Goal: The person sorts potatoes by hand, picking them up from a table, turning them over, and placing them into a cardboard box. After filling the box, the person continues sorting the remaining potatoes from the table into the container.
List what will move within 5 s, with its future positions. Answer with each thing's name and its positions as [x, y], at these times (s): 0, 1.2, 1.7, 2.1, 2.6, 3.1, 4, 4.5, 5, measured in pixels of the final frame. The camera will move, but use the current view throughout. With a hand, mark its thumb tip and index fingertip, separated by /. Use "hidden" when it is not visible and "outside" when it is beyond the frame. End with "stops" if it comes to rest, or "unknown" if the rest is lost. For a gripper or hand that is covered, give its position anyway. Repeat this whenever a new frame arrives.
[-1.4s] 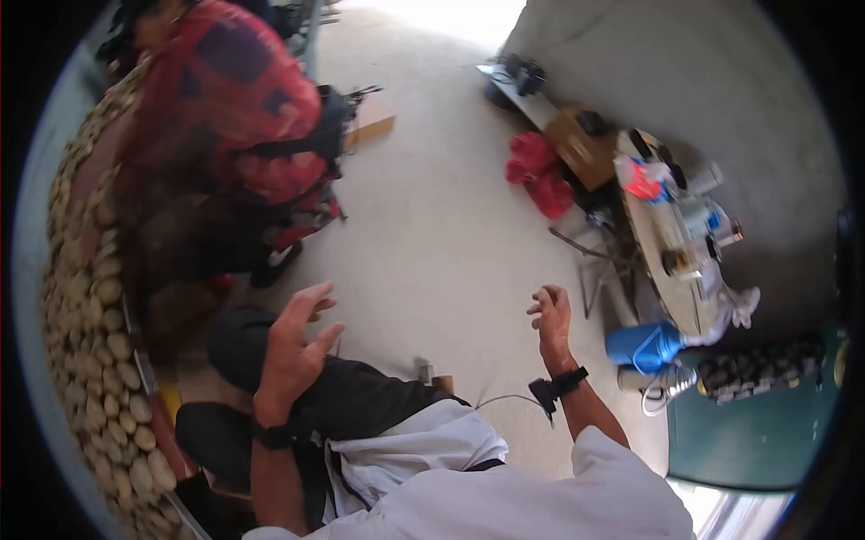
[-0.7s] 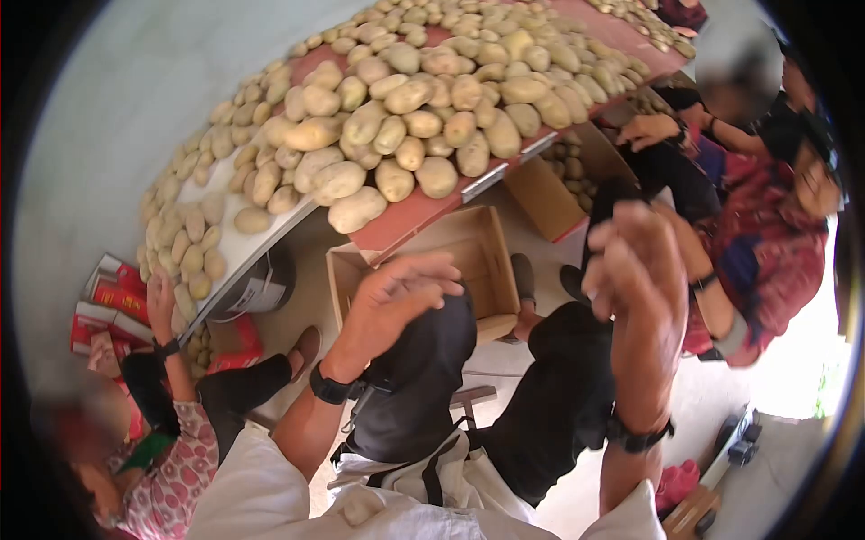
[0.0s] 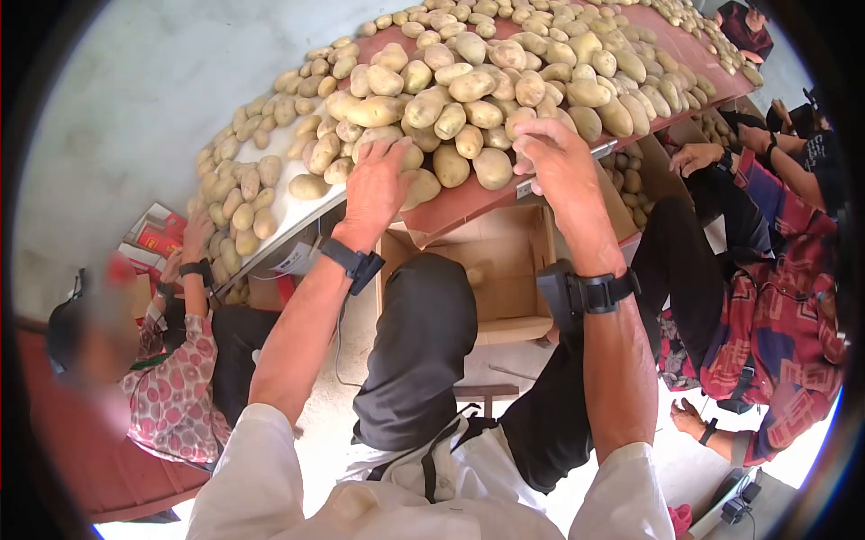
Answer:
open cardboard box: [480, 277] [470, 281] [465, 283] [457, 280] [469, 280] [474, 290] stops
small oval potato: hidden hidden hidden hidden hidden [442, 79] [401, 104] [439, 238] [426, 294]
oblong pale potato: hidden hidden hidden hidden [474, 92] [474, 92] [478, 97] [496, 93] [491, 158]
left hand: [411, 175]/[408, 139] [463, 339]/[454, 328] [465, 335]/[456, 336] [460, 333]/[454, 335] [472, 340]/[463, 339] [420, 185]/[411, 173] [401, 113]/[397, 93] [441, 248]/[457, 226] [382, 152]/[390, 141]
right hand: [524, 141]/[517, 133] [569, 131]/[557, 129] [534, 121]/[523, 118] [503, 130]/[490, 122] [557, 101]/[565, 90] [459, 135]/[464, 110] [486, 87]/[477, 90] [507, 83]/[479, 78] [489, 146]/[481, 144]

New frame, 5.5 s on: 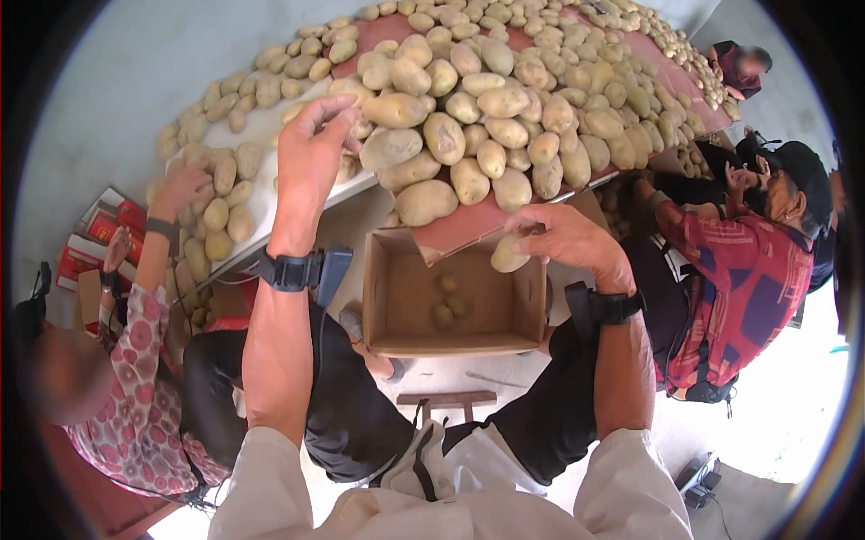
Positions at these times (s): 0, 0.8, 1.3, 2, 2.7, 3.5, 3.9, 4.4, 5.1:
oblong tan potato: hidden [555, 107] [575, 94] [574, 118] [493, 165] [494, 254] hidden hidden hidden
pinkish tan potato: hidden hidden hidden hidden hidden [551, 141] [553, 131] [541, 134] [439, 162]
left hand: [352, 113]/[353, 102] [422, 140]/[426, 126] [442, 145]/[448, 131] [462, 145]/[468, 136] [483, 142]/[505, 142] [497, 264]/[516, 240] [491, 242]/[506, 222] [495, 208]/[497, 192] [419, 133]/[441, 140]
right hand: [518, 248]/[513, 236] [539, 115]/[564, 101] [566, 92]/[579, 87] [592, 94]/[574, 96] [588, 98]/[568, 102] [530, 146]/[548, 145] [529, 147]/[550, 126] [555, 142]/[540, 115] [564, 134]/[567, 122]

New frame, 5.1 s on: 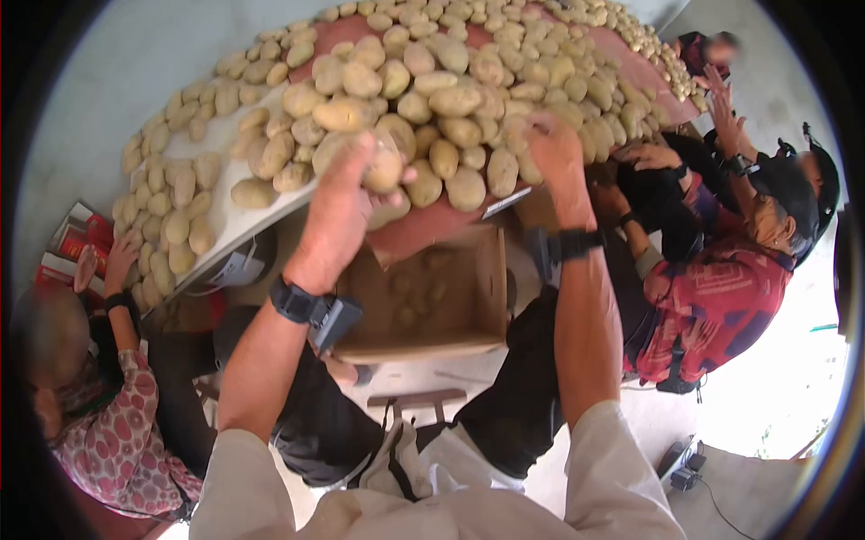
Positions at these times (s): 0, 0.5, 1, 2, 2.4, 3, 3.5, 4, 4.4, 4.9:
pinkish tan potato: [384, 167] [335, 238] [351, 315] hidden hidden hidden hidden hidden hidden hidden
slim tan potato: hidden [520, 121] [536, 120] [467, 286] hidden hidden hidden hidden hidden hidden
oblong pale yellow potato: [456, 100] [456, 100] [456, 100] [456, 100] [456, 100] [457, 96] [422, 87] [359, 155] [352, 169] [335, 262]
left hand: [362, 138]/[389, 143] [344, 218]/[348, 215] [338, 215]/[337, 204] [337, 186]/[341, 183] [355, 179]/[360, 174] [374, 159]/[379, 158] [380, 131]/[391, 134] [349, 118]/[367, 117] [346, 127]/[370, 134] [365, 264]/[360, 262]
right hand: [523, 130]/[527, 117] [516, 131]/[529, 107] [526, 126]/[534, 105] [472, 275]/[468, 255] [489, 148]/[499, 128] [458, 107]/[473, 83] [433, 94]/[442, 89] [472, 99]/[490, 84] [478, 99]/[483, 76] [490, 106]/[514, 73]

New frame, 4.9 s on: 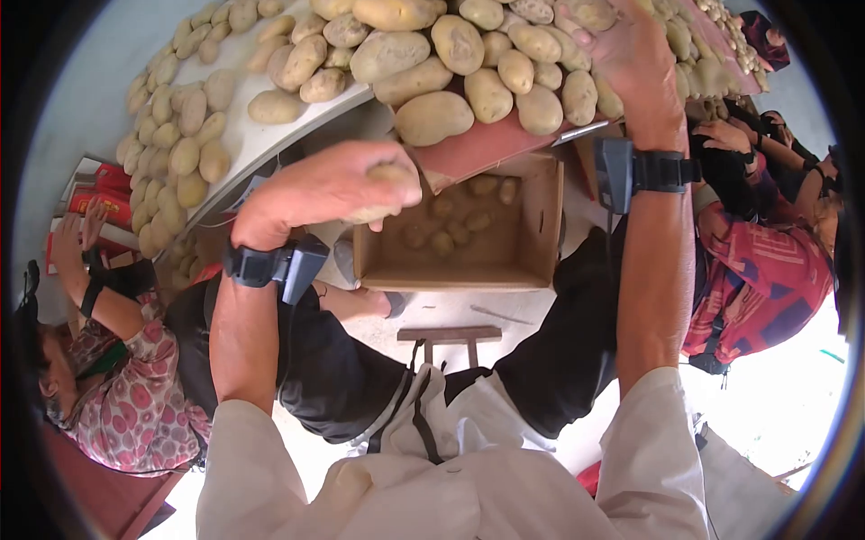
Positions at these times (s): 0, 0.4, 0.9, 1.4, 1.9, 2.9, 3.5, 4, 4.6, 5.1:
oblong pale yellow potato: [378, 190] [397, 196] hidden hidden hidden hidden hidden hidden hidden hidden
rounded tan potato: [592, 13] [612, 37] [575, 210] hidden hidden hidden hidden hidden hidden hidden
oval yellowish potato: [535, 42] [535, 42] [535, 42] [535, 42] [548, 60] [532, 245] hidden hidden hidden hidden
small yellowish potato: [515, 70] [515, 70] [515, 70] [515, 70] [515, 70] [515, 70] [530, 87] [543, 62] [499, 221] hidden
left hand: [421, 195]/[411, 190] [372, 179]/[371, 160] [363, 158]/[357, 150] [388, 172]/[381, 166] [411, 149]/[407, 148] [412, 136]/[403, 133] [426, 141]/[419, 137] [421, 131]/[412, 128] [386, 107]/[379, 109] [415, 88]/[411, 87]
right hand: [583, 22]/outside [610, 49]/[628, 17] [576, 218]/[558, 187] [588, 192]/[584, 183] [559, 80]/[574, 58] [550, 253]/[545, 234] [542, 116]/[536, 74] [540, 74]/[551, 48] [503, 227]/[492, 204] [527, 87]/[526, 83]

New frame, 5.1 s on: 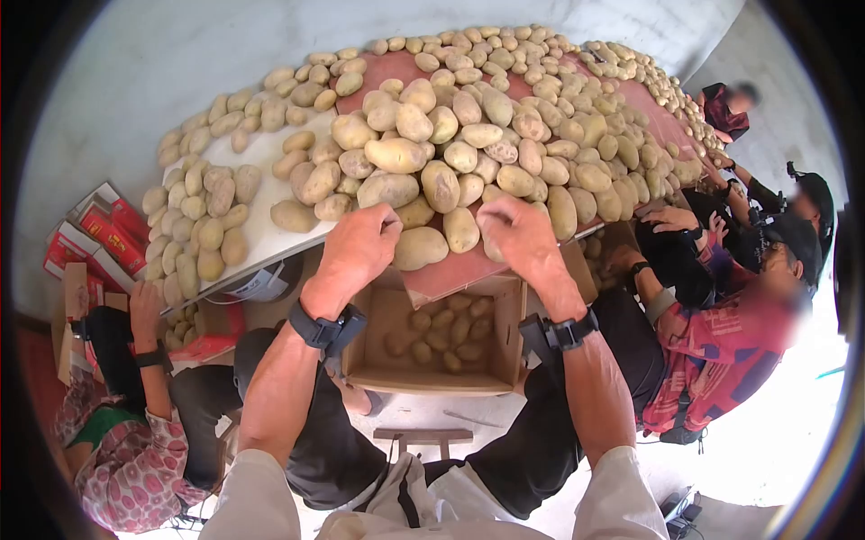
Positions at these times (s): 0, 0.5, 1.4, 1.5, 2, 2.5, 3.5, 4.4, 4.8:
smooth pale potato: hidden [471, 134] [381, 183] [362, 178] [361, 199] [354, 199] hidden hidden hidden
plump tan potato: [414, 123] [414, 123] [414, 123] [414, 123] [410, 117] [481, 165] [440, 248] hidden hidden
left hand: [393, 228]/[391, 225] [394, 217]/[388, 219] [398, 189]/[381, 157] [382, 180]/[375, 158] [362, 165]/[370, 168] [344, 161]/[362, 171] [331, 195]/[344, 195] [321, 183]/[331, 183] [330, 177]/[337, 174]
right hand: [480, 226]/[481, 220] [475, 147]/[471, 121] [424, 175]/[415, 168] [446, 162]/[438, 159] [391, 128]/[422, 115] [475, 134]/[456, 137] [425, 258]/[412, 245] [374, 352]/[377, 345] [408, 232]/[408, 238]

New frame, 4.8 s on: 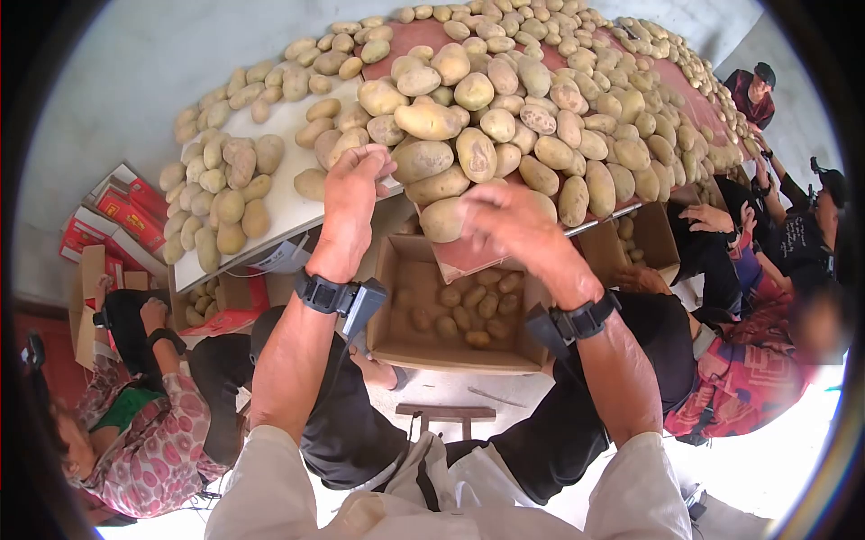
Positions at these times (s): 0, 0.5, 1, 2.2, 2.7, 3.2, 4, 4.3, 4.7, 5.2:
large greyish potato: [422, 159] [422, 159] [422, 159] [422, 159] [429, 149] [368, 192] hidden hidden hidden hidden
blemished oval potato: [476, 154] [476, 154] [476, 154] [476, 154] [474, 150] [472, 147] [450, 269] [438, 343] hidden hidden
left hand: [380, 151]/[385, 148] [389, 164]/[386, 151] [385, 148]/[388, 139] [389, 181]/[378, 173] [438, 175]/[424, 135] [382, 200]/[356, 178] [380, 293]/[374, 278] [383, 292]/[377, 280] [399, 326]/[394, 315] [448, 379]/[445, 356]
right hand: [465, 211]/[463, 217] [416, 135]/[424, 104] [466, 102]/[449, 109] [520, 130]/[503, 120] [473, 171]/[495, 151] [460, 162]/[493, 144] [455, 286]/[467, 262] [434, 347]/[449, 323] [457, 317]/[461, 318] [498, 355]/[494, 344]

